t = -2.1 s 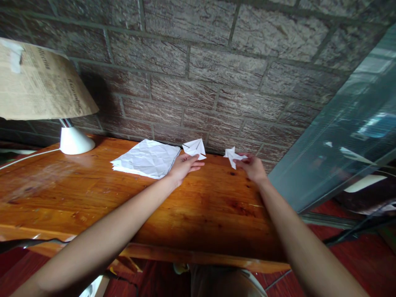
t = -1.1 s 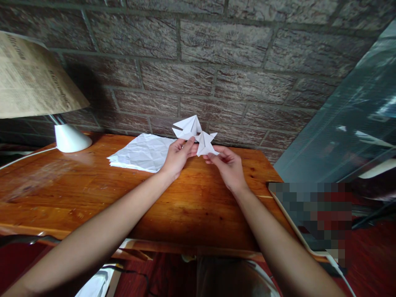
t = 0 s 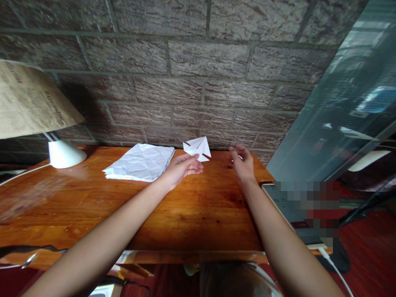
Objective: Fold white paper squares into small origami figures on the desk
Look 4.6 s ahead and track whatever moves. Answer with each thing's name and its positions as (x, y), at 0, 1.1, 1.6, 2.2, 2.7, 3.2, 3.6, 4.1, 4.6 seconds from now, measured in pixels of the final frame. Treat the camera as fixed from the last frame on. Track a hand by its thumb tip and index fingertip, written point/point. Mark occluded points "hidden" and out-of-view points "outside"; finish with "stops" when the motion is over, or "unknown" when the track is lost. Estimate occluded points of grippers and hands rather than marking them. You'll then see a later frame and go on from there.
partly folded white paper: (197, 148) (208, 160) (207, 162) (208, 163) (208, 162) (208, 161) (209, 159) stops
left hand: (202, 155)/(198, 162) (203, 164)/(201, 160) (198, 170)/(201, 171) (200, 169)/(203, 170) (199, 168)/(203, 171) (200, 166)/(202, 170) (200, 165)/(203, 168) (202, 167)/(203, 168) (204, 165)/(203, 165)

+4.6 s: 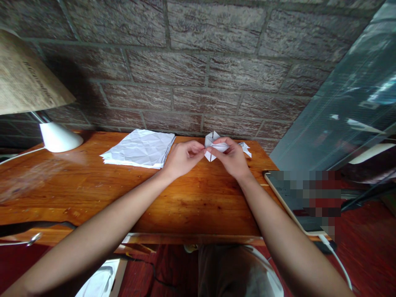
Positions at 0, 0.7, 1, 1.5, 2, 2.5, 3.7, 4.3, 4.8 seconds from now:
partly folded white paper: (213, 145) (212, 144) (212, 143) (211, 145) (207, 143) (203, 146) (210, 143) (210, 150) (208, 150)
left hand: (206, 152)/(205, 152) (210, 152)/(206, 146) (209, 152)/(206, 147) (209, 148)/(207, 150) (206, 145)/(204, 144) (209, 149)/(197, 149) (208, 148)/(205, 145) (210, 151)/(207, 148) (205, 143)/(206, 142)
right hand: (207, 148)/(212, 144) (206, 150)/(211, 131) (206, 150)/(207, 136) (207, 147)/(204, 143) (210, 148)/(209, 148) (206, 153)/(207, 149) (209, 145)/(209, 148) (209, 146)/(210, 144) (210, 147)/(210, 142)

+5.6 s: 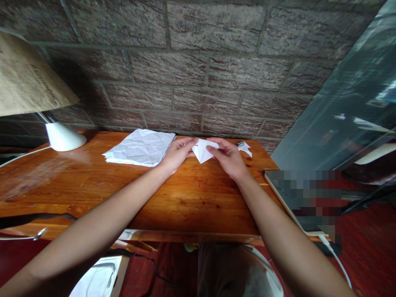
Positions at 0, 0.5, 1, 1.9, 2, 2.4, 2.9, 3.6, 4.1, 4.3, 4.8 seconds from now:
partly folded white paper: (204, 150) (205, 151) (207, 143) (201, 137) stops
left hand: (202, 139)/(202, 142) (204, 142)/(202, 146) (194, 129)/(198, 139) (203, 144)/(198, 141) (204, 145)/(199, 142) (205, 146)/(202, 143) (201, 144)/(200, 142) (202, 143)/(200, 139) (203, 144)/(201, 139) stops
right hand: (205, 148)/(205, 141) (205, 146)/(205, 143) (209, 143)/(210, 141) (203, 149)/(208, 145) (203, 149)/(208, 146) (203, 149)/(206, 148) (202, 152)/(202, 148) (206, 145)/(207, 143) (205, 147)/(214, 135) stops

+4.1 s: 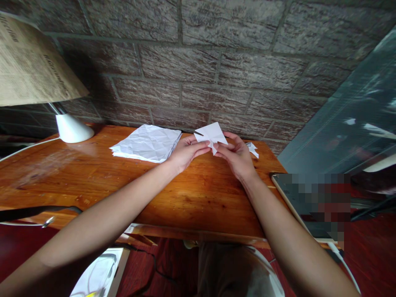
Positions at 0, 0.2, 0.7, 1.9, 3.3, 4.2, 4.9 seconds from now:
partly folded white paper: (210, 136) (211, 136) (211, 136) (211, 136) (205, 136) (205, 142) (209, 146)
left hand: (212, 143)/(209, 138) (212, 143)/(210, 138) (214, 144)/(210, 138) (215, 142)/(211, 138) (208, 139)/(201, 137) (216, 142)/(212, 138) (214, 147)/(208, 119)
right hand: (214, 146)/(223, 134) (213, 146)/(222, 134) (213, 145)/(222, 134) (211, 146)/(221, 136) (210, 151)/(212, 141) (219, 139)/(215, 147) (218, 145)/(217, 145)

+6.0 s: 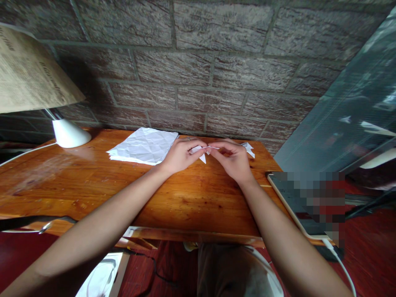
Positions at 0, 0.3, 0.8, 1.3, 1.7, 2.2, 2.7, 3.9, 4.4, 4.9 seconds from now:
partly folded white paper: (201, 152) (202, 153) (207, 156) (205, 155) (206, 155) (203, 147) (199, 143) (208, 150) stops
left hand: (208, 152)/(207, 149) (208, 151)/(208, 149) (214, 152)/(211, 154) (213, 148)/(209, 152) (214, 150)/(210, 152) (209, 144)/(206, 143) (203, 139)/(199, 134) (210, 148)/(209, 140) (212, 151)/(211, 144) (210, 148)/(209, 142)
right hand: (207, 149)/(207, 146) (208, 148)/(206, 147) (212, 143)/(212, 150) (209, 148)/(209, 145) (211, 146)/(210, 146) (218, 141)/(216, 137) (207, 153)/(206, 143) (213, 142)/(216, 142) (215, 140)/(217, 143) (213, 145)/(214, 143)

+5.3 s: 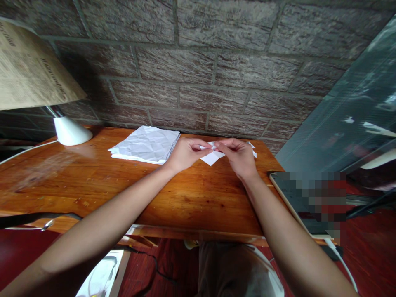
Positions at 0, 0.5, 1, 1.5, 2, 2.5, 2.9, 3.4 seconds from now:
partly folded white paper: (212, 153) (211, 153) (210, 153) (211, 152) (212, 152) (211, 151) (207, 146) (206, 147)
left hand: (214, 150)/(212, 149) (214, 149)/(211, 142) (214, 148)/(211, 143) (214, 149)/(212, 144) (214, 148)/(212, 141) (213, 146)/(212, 138) (210, 138)/(207, 135) (210, 139)/(201, 131)

